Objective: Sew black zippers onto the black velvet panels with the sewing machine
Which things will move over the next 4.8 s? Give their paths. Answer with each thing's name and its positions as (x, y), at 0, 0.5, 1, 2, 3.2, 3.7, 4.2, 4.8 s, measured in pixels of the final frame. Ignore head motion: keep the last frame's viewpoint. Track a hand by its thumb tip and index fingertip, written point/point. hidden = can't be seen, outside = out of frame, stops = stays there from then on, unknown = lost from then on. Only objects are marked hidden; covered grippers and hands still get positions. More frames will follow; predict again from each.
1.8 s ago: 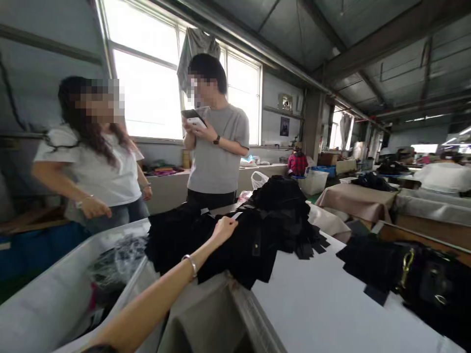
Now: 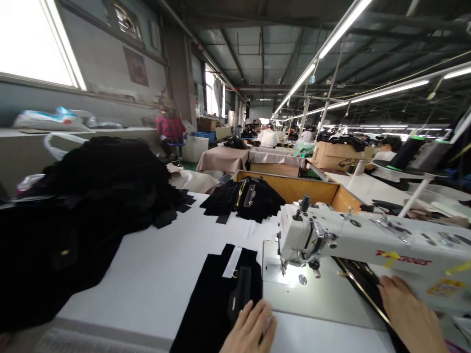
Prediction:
black velvet panel with leather trim and white label: (217, 306) (218, 309) (218, 309) (215, 302) (245, 304) (244, 303) (246, 298) (247, 295)
black zipper with gold teeth: hidden hidden (298, 325) (284, 312) (288, 313) (286, 312) (286, 308) (287, 306)

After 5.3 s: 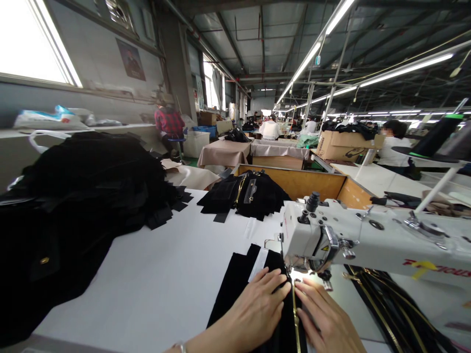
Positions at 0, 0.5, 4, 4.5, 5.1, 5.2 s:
black velvet panel with leather trim and white label: (250, 302) (250, 302) (246, 312) (247, 305) (252, 284) (252, 282)
black zipper with gold teeth: (296, 318) (296, 318) (297, 325) (298, 320) (298, 309) (298, 308)
left hand: (282, 301)/(297, 287) (282, 302)/(297, 290) outside outside/(299, 349) (292, 339)/(300, 313) (291, 337)/(300, 312)

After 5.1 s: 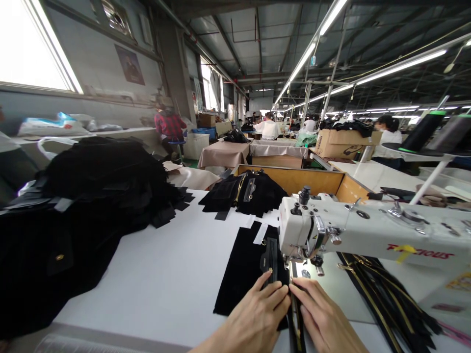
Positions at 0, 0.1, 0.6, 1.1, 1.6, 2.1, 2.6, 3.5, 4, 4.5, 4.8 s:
black velvet panel with leather trim and white label: (252, 275) (252, 273) (253, 261) (252, 262) (252, 261) (253, 254) (253, 255) (256, 248) stops
black zipper with gold teeth: (294, 296) (294, 295) (293, 285) (292, 285) (292, 284) (291, 275) (291, 276) (286, 264) stops
left hand: (288, 323)/(295, 300) (287, 321)/(296, 298) (280, 305)/(295, 287) (273, 303)/(292, 299) (286, 306)/(291, 304) (281, 295)/(289, 296) (283, 296)/(288, 296) (278, 288)/(291, 276) (278, 288)/(292, 271) (277, 290)/(291, 273) (275, 286)/(285, 268)
right hand: (307, 304)/(289, 289) (311, 305)/(291, 296) (308, 305)/(290, 295) (312, 312)/(291, 312) (312, 312)/(289, 310) (310, 307)/(289, 300) (310, 307)/(289, 300) (304, 304)/(288, 277) stops

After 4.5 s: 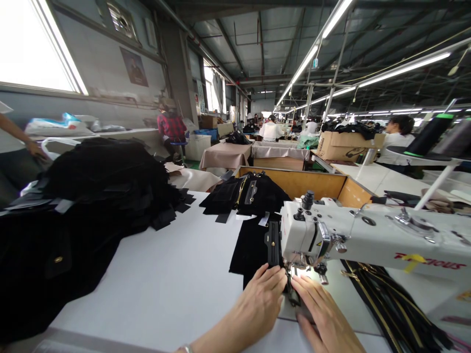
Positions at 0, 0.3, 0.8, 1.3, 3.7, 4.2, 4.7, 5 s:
black velvet panel with leather trim and white label: (258, 250) (257, 250) (244, 294) (259, 299) hidden (337, 312) (338, 318) (338, 316)
black zipper with gold teeth: (288, 267) (288, 267) (286, 283) (291, 270) hidden (294, 311) (297, 318) (297, 316)
plain black velvet panel: hidden hidden hidden hidden (175, 252) (211, 279) (248, 306) (249, 306)
left hand: (280, 297)/(294, 279) (278, 293)/(288, 274) (273, 321)/(275, 318) (275, 277)/(279, 265) (209, 275)/(214, 261) unknown
right hand: (306, 311)/(291, 281) (304, 311)/(292, 281) (305, 320)/(297, 318) (307, 282)/(293, 274) unknown

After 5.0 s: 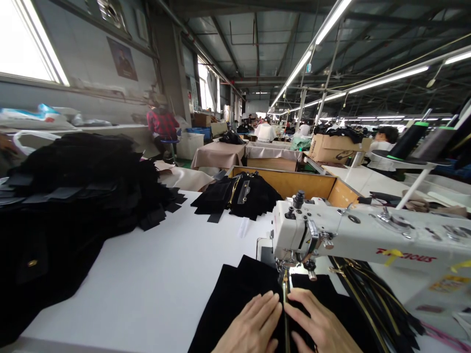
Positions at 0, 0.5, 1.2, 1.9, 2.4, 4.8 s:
black velvet panel with leather trim and white label: (324, 314) (324, 314) (327, 313) (322, 308) (321, 303) hidden
black zipper with gold teeth: (285, 316) (287, 315) (288, 312) (286, 308) (287, 303) hidden
plain black velvet panel: (238, 308) (239, 307) (240, 303) (242, 295) (242, 291) hidden
left hand: (262, 336)/(283, 307) (259, 337)/(286, 305) (264, 331)/(288, 302) (269, 313)/(290, 286) (271, 309)/(294, 281) unknown
right hand: (307, 329)/(283, 308) (306, 324)/(287, 312) (308, 324)/(287, 310) (291, 285)/(283, 267) (297, 296)/(284, 277) unknown

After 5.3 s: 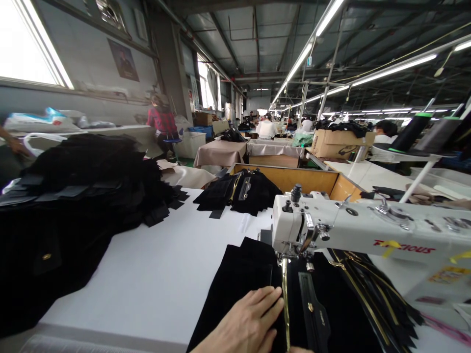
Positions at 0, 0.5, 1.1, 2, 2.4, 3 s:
black zipper with gold teeth: (286, 302) (284, 300) (284, 289) (284, 283) stops
plain black velvet panel: (241, 294) (240, 292) (243, 279) (242, 283) stops
left hand: (266, 332)/(289, 303) (277, 335)/(287, 301) (277, 305)/(288, 282) outside/(281, 305) (272, 319)/(287, 307) (281, 326)/(289, 310)

